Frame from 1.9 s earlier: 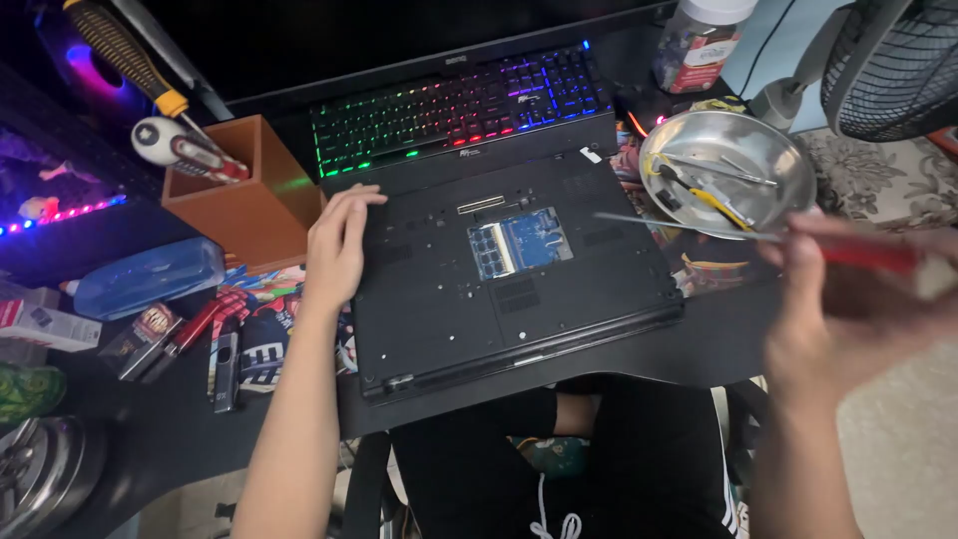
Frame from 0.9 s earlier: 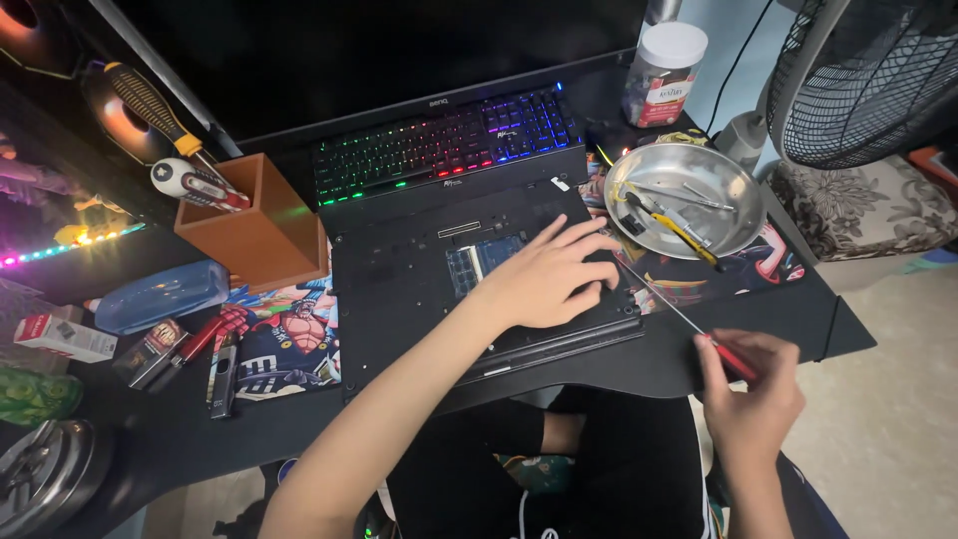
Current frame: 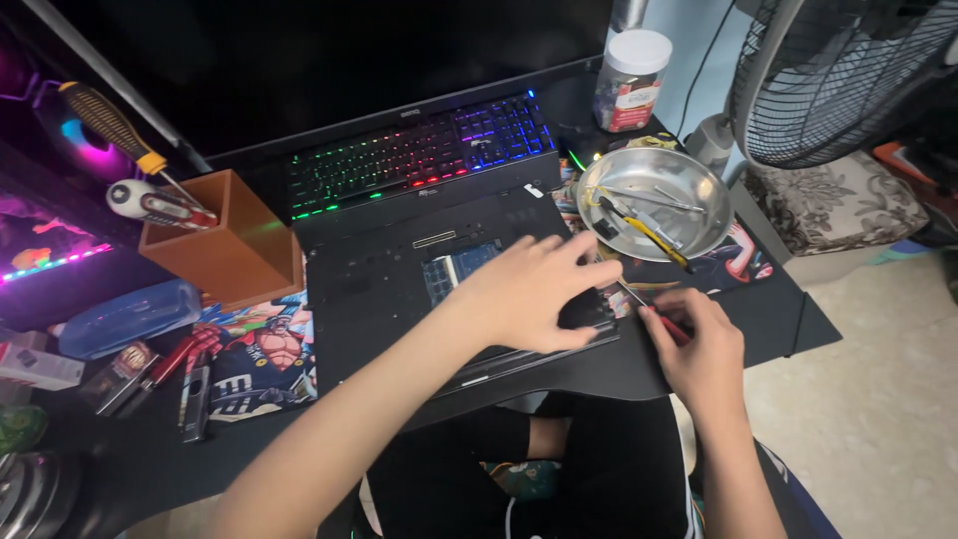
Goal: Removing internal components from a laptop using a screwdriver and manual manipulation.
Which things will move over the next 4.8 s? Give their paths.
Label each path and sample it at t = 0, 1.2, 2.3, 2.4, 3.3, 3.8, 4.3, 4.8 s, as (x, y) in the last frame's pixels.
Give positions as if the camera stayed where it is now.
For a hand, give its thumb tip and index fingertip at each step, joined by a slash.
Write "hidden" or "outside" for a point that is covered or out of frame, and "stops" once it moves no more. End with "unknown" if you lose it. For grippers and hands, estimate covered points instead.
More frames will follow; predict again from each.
black laptop cover panel: (566, 314) (655, 170) (651, 203) (647, 201) (647, 197) (668, 198) stops
gray pen-style precision screwdriver: (656, 201) hidden hidden hidden hidden (702, 173) (424, 223) (428, 257)
left hand: (590, 334)/(609, 284) (735, 199)/(769, 189) (704, 243)/(732, 246) (705, 238)/(738, 237) (692, 217)/(697, 223) (691, 188)/(685, 172) (416, 218)/(410, 216) (413, 265)/(412, 249)
right hand: (641, 312)/(657, 304) (644, 309)/(656, 309) (647, 309)/(658, 309) (647, 309)/(658, 309) (647, 310)/(658, 310) (648, 311)/(658, 311) (633, 288)/(627, 290) (420, 287)/(421, 281)

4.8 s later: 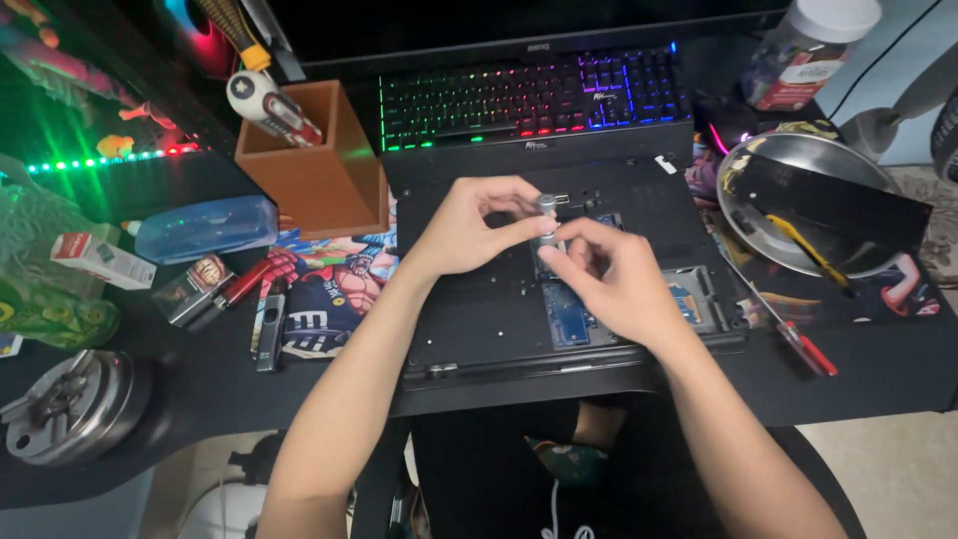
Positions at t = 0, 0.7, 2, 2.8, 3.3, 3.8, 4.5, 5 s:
gray pen-style precision screwdriver: (548, 222) (561, 233) (552, 251) (551, 250) (552, 250) (551, 249) (550, 250) (547, 257)
left hand: (552, 229)/(553, 211) (564, 235)/(561, 224) (497, 187)/(494, 191) stops
right hand: (552, 254)/(552, 248) (553, 265)/(560, 267) (542, 278)/(556, 280) (543, 279)/(553, 278) (542, 278)/(556, 280) (543, 279)/(554, 278) (543, 278)/(553, 275) (541, 282)/(554, 287)

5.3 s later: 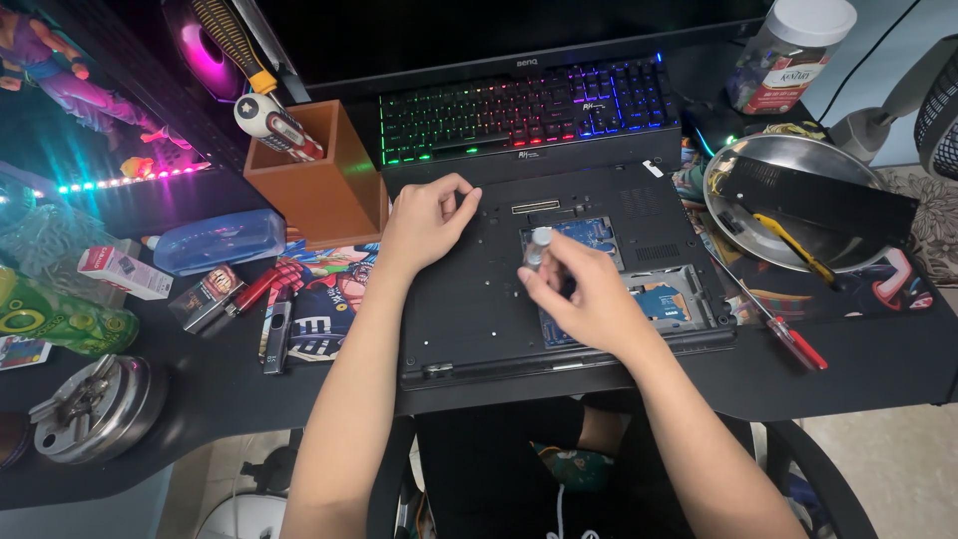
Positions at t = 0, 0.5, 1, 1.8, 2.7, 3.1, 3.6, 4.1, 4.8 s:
left hand: (473, 197)/(474, 201) (477, 197)/(475, 200) (518, 237)/(516, 214) (480, 193)/(472, 197) (470, 196)/(470, 202) stops

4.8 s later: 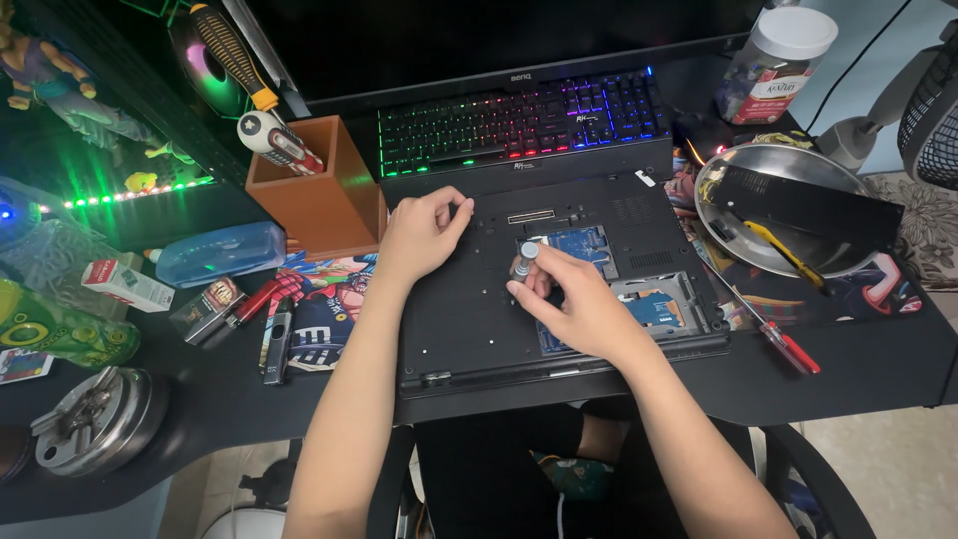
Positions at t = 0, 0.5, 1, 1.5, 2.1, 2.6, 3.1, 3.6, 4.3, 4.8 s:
left hand: (466, 207)/(467, 214) (466, 207)/(466, 214) (466, 206)/(466, 213) (466, 208)/(466, 213) (466, 207)/(468, 213) (515, 246)/(518, 232) (528, 266)/(531, 240) (471, 198)/(463, 207) (475, 205)/(468, 214) (474, 204)/(469, 215)

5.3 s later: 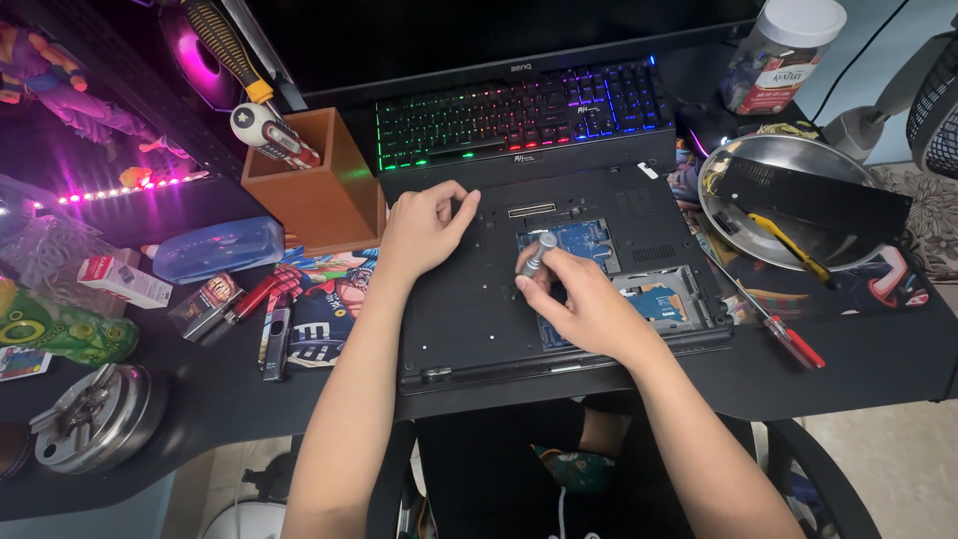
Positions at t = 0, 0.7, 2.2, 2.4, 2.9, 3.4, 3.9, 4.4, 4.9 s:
gray pen-style precision screwdriver: (537, 255) (538, 254) (539, 254) (538, 254) (538, 253) (548, 257) (565, 303) (538, 323) (535, 324)
left hand: (473, 198)/(468, 209) (473, 199)/(469, 210) (473, 199)/(469, 209) (473, 199)/(469, 208) (472, 197)/(469, 209) (474, 197)/(467, 209) (475, 198)/(469, 208) (527, 272)/(529, 247) (531, 251)/(529, 229)
right hand: (521, 285)/(515, 275) (521, 283)/(519, 276) (521, 282)/(519, 279) (521, 281)/(517, 277) (520, 282)/(519, 280) (525, 284)/(531, 285) (540, 329)/(525, 318) (528, 342)/(529, 345) (524, 339)/(533, 353)

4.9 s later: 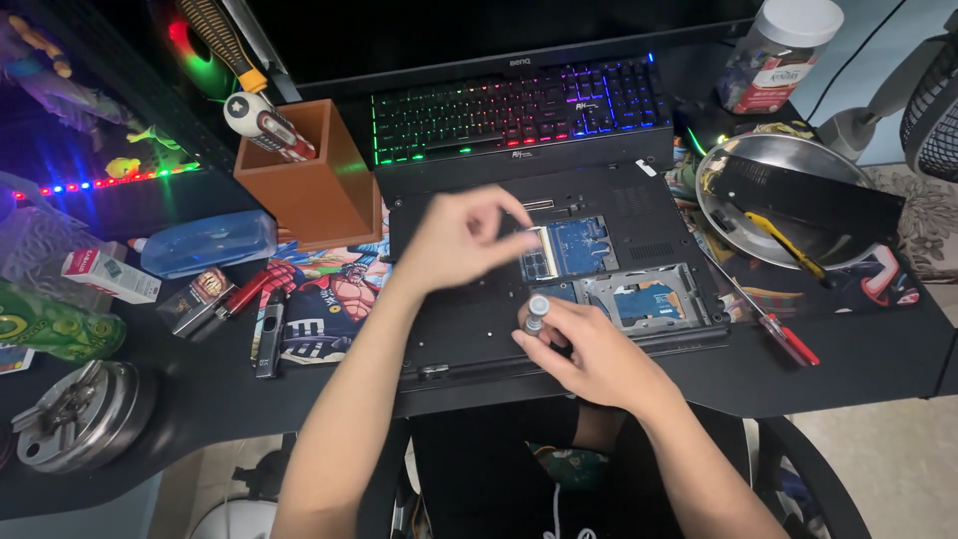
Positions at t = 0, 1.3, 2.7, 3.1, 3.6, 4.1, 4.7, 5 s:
gray pen-style precision screwdriver: (534, 319) (536, 315) (536, 314) (536, 315) (537, 319) (535, 321) (541, 318) (532, 280)
left hand: (531, 246)/(529, 224) (456, 188)/(454, 201) stops
right hand: (523, 334)/(532, 348) (523, 337)/(530, 344) (521, 337)/(528, 345) (522, 338)/(528, 344) (526, 339)/(533, 348) (522, 342)/(533, 353) (524, 339)/(524, 344) (500, 307)/(495, 311)

